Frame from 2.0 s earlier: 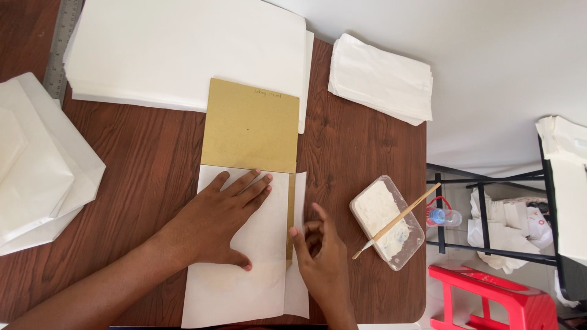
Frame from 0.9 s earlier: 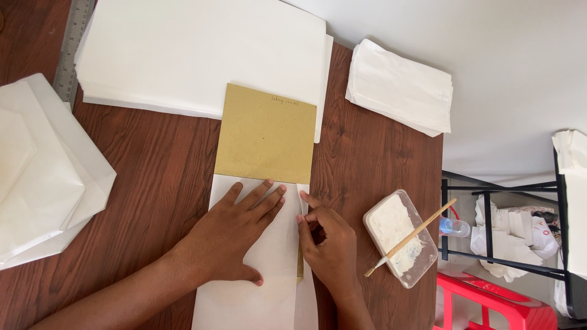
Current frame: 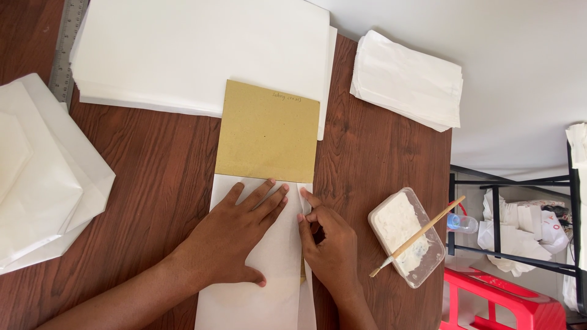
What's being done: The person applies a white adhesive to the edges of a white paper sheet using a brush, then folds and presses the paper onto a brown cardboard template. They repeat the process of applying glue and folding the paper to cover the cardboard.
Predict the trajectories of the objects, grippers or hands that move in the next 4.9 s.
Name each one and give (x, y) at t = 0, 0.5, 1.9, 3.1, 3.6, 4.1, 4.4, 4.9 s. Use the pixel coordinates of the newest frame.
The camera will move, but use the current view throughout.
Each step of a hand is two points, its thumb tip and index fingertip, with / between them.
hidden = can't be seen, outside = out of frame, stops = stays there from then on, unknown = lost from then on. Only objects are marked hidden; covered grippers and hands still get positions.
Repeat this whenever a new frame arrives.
left hand: (263, 285)/(284, 199) (263, 286)/(285, 200) (273, 295)/(281, 200) (266, 281)/(279, 208) (268, 280)/(280, 207) (273, 259)/(282, 202) (277, 256)/(286, 199) (279, 256)/(289, 199)
right hand: (303, 216)/(312, 231) (301, 217)/(310, 226) outside (297, 231)/(300, 239) (298, 229)/(299, 238) (321, 222)/(325, 236) stops

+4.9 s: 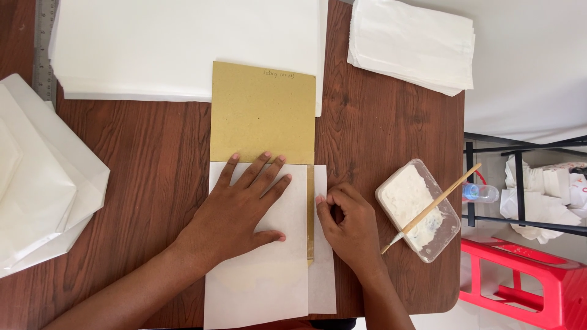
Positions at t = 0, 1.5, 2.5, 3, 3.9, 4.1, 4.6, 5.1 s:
white paper sheet: (266, 242) (272, 242) (278, 240) (276, 238) (273, 237) (274, 238) (282, 240) (273, 234)
left hand: (284, 238)/(289, 179) (290, 228)/(297, 175) (281, 210)/(304, 187) (287, 210)/(307, 183) (285, 212)/(306, 182) (286, 213)/(306, 183) (294, 235)/(306, 181) (293, 251)/(301, 182)
right hand: (323, 196)/(328, 214) (326, 190)/(325, 190) (327, 190)/(327, 193) (324, 190)/(324, 193) (310, 190)/(313, 194) (310, 190)/(313, 194) (329, 208)/(329, 197) (320, 291)/(330, 277)

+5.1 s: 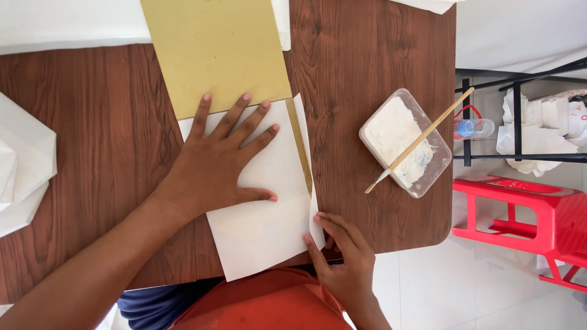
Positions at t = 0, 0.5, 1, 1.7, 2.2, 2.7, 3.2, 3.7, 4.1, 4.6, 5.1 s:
white paper sheet: (253, 185) (245, 190) (245, 188) (246, 196) stops
left hand: (277, 200)/(277, 126) (273, 205)/(276, 130) (267, 207)/(275, 131) (264, 208)/(266, 118) (265, 209)/(265, 118) (265, 209)/(266, 119) (264, 209)/(265, 119) (265, 209)/(265, 116) (265, 208)/(267, 116) (271, 205)/(270, 125) (279, 160)/(284, 127)
right hand: (307, 235)/(317, 221) (302, 236)/(300, 236) (313, 247)/(303, 241) (314, 155)/(316, 165) (298, 196)/(309, 166) (294, 180)/(302, 175) (285, 140)/(290, 143) (279, 141)/(284, 146) (277, 140)/(284, 139) (308, 173)/(309, 140) (313, 232)/(308, 196)

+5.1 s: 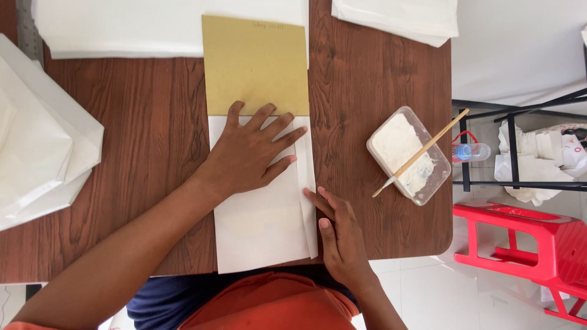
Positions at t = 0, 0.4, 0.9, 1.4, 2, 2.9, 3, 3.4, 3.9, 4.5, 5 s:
left hand: (294, 159)/(300, 130) (302, 166)/(299, 131) (292, 154)/(298, 130) (295, 155)/(297, 131) (282, 157)/(296, 131) (283, 155)/(290, 128) (282, 156)/(289, 128) (277, 153)/(289, 127) (279, 152)/(288, 126) stops
right hand: (323, 222)/(319, 192) (306, 261)/(322, 223) (308, 245)/(309, 251) (302, 248)/(301, 249) (330, 255)/(331, 256) (312, 240)/(307, 225) (308, 206)/(303, 181) (295, 183)/(292, 148) (301, 243)/(295, 206) (296, 255)/(297, 232) (297, 258)/(294, 256)

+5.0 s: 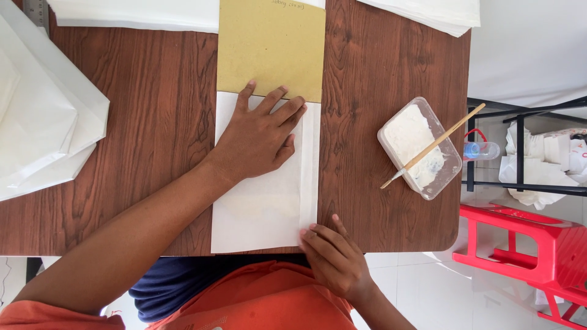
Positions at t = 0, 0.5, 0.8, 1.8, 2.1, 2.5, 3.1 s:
left hand: (293, 136)/(299, 109) (291, 134)/(300, 111) (289, 132)/(301, 112) (280, 145)/(296, 139) (259, 269)/(278, 220) (245, 265)/(259, 241) (221, 236)/(262, 214)
right hand: (302, 244)/(299, 242) (322, 207)/(317, 186) (291, 165)/(305, 117) (329, 311)/(323, 269) (338, 265)/(332, 250) (347, 244)/(336, 239) (357, 240)/(345, 236)

